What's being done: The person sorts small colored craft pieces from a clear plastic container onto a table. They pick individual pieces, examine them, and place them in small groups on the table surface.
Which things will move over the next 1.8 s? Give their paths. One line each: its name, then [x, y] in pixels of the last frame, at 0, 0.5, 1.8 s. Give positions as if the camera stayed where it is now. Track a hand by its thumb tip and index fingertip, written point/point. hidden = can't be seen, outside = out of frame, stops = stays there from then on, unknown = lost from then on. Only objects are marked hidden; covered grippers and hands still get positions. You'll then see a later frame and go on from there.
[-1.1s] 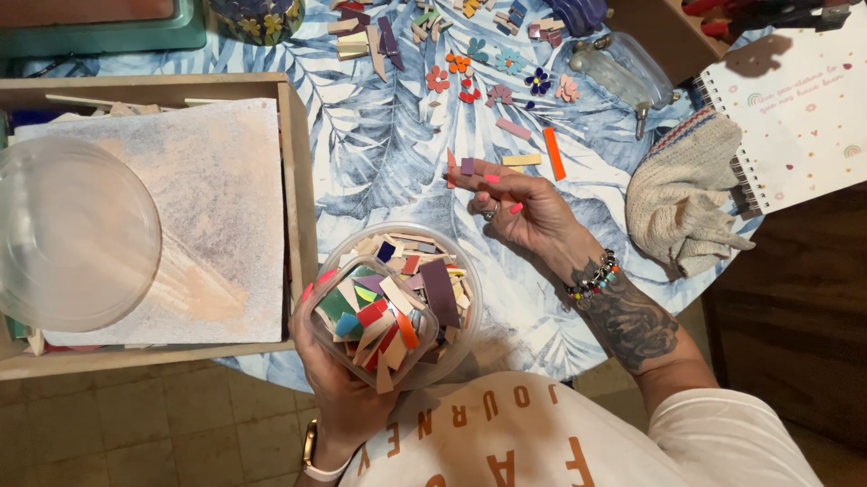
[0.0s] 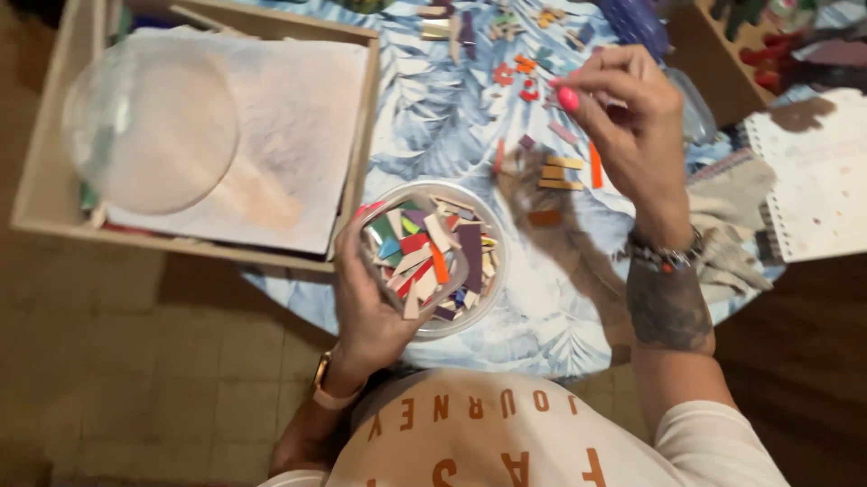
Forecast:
left hand: [449, 293]/[356, 213] [452, 284]/[357, 221] [439, 298]/[343, 227]
right hand: [559, 93]/[556, 84] [424, 236]/[410, 197] [500, 119]/[518, 103]

